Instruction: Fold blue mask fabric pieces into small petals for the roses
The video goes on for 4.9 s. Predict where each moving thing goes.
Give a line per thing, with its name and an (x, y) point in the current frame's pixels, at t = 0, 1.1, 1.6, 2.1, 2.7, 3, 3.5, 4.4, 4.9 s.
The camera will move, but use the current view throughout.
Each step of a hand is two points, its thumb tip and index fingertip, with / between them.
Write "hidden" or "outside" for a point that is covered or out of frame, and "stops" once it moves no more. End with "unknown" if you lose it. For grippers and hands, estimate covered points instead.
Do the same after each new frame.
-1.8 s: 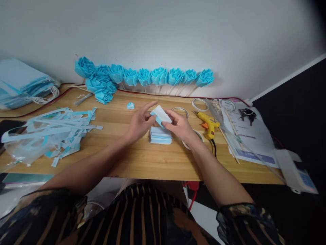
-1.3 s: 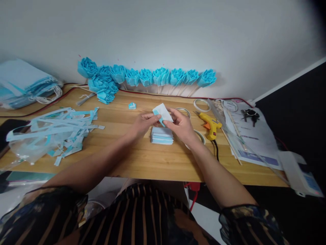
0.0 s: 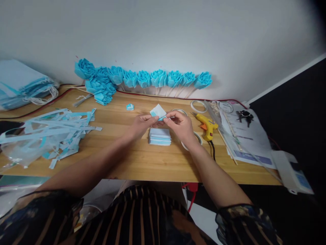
blue and white mask fabric piece: (158, 112) (164, 113) (163, 114) (163, 121) (162, 123) (160, 124) (162, 115) (157, 111) (157, 111)
left hand: (161, 117)/(162, 122) (161, 117)/(160, 122) (160, 117)/(158, 122) (163, 121)/(160, 126) (161, 120)/(161, 125) (160, 120)/(159, 125) (160, 114)/(158, 119) (157, 111)/(158, 116) (159, 115)/(159, 120)
right hand: (163, 119)/(164, 119) (161, 121)/(162, 116) (160, 123)/(160, 117) (165, 118)/(163, 114) (164, 119)/(163, 114) (163, 120)/(163, 119) (171, 112)/(169, 112) (162, 120)/(160, 120) (162, 120)/(161, 120)

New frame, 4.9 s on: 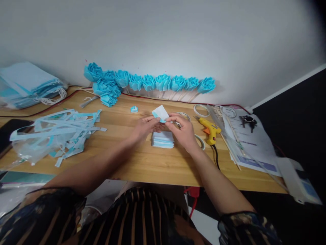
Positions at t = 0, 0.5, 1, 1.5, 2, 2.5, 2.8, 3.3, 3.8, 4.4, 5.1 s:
blue and white mask fabric piece: (160, 114) (162, 114) (163, 115) (168, 116) (167, 124) (165, 125) (163, 125) (164, 126) (163, 125) (165, 124) (165, 118)
left hand: (163, 118)/(163, 123) (165, 119)/(164, 125) (165, 122)/(162, 127) (165, 119)/(162, 124) (166, 124)/(162, 131) (165, 122)/(162, 128) (163, 121)/(162, 126) (165, 121)/(164, 125) (164, 119)/(162, 125) (165, 120)/(162, 126) (164, 122)/(161, 128)
right hand: (166, 123)/(165, 122) (167, 121)/(168, 122) (165, 123)/(167, 112) (166, 123)/(166, 122) (169, 120)/(169, 119) (169, 122)/(167, 120) (170, 125)/(165, 124) (170, 124)/(164, 124) (168, 120)/(166, 125) (163, 126)/(165, 129) (169, 120)/(169, 119)

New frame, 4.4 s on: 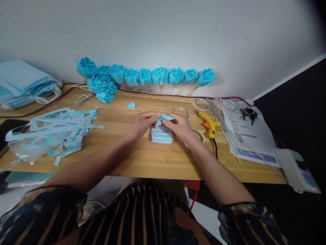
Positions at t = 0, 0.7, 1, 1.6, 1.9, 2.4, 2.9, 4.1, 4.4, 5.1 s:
blue and white mask fabric piece: (163, 119) (163, 113) (161, 110) (161, 111) (163, 113) (165, 114) (165, 115) (165, 117) (166, 114) (165, 114)
right hand: (161, 121)/(163, 124) (167, 115)/(167, 114) (164, 118)/(165, 116) (165, 117)/(166, 120) (164, 117)/(164, 115) (164, 116)/(168, 121) (164, 116)/(167, 120) (170, 110)/(170, 120) (166, 115)/(171, 121) (165, 116)/(170, 121)

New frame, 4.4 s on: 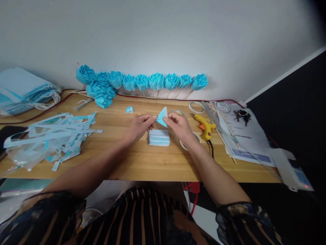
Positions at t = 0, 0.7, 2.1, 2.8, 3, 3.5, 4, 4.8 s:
right hand: (162, 118)/(167, 124) (162, 119)/(167, 124) (167, 115)/(171, 123) (168, 114)/(170, 122) (166, 116)/(170, 124) (161, 121)/(165, 127) (162, 118)/(164, 125) (159, 124)/(162, 128)

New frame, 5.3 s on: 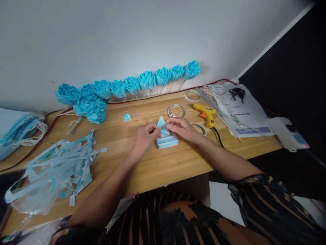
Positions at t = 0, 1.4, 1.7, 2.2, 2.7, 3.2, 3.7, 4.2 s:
blue and white mask fabric piece: (162, 126) (158, 117) (156, 123) stops
left hand: (161, 128)/(159, 136) (163, 120)/(156, 125) (159, 126)/(154, 131) (156, 126)/(153, 133) (157, 127)/(153, 134) (159, 128)/(153, 134) stops
right hand: (165, 127)/(167, 130) (189, 96)/(186, 101) (179, 104)/(179, 108) (167, 123)/(158, 117) (160, 129)/(157, 130) (158, 128)/(160, 128) (159, 129)/(154, 124) (159, 130)/(155, 127)

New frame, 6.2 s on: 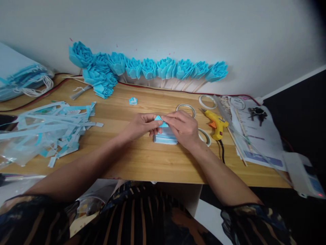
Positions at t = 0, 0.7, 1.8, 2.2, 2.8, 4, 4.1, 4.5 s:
blue and white mask fabric piece: (161, 122) (160, 117) (161, 119) (161, 120) (160, 121) (157, 115) stops
left hand: (168, 123)/(160, 129) (165, 119)/(158, 125) (166, 122)/(158, 127) (167, 121)/(159, 125) (166, 123)/(159, 125) (159, 118)/(154, 121) stops
right hand: (167, 120)/(158, 121) (169, 114)/(168, 118) (164, 120)/(166, 123) (165, 121)/(167, 123) (167, 117)/(167, 125) (195, 99)/(195, 103) (200, 98)/(199, 102) (186, 116)/(185, 116)

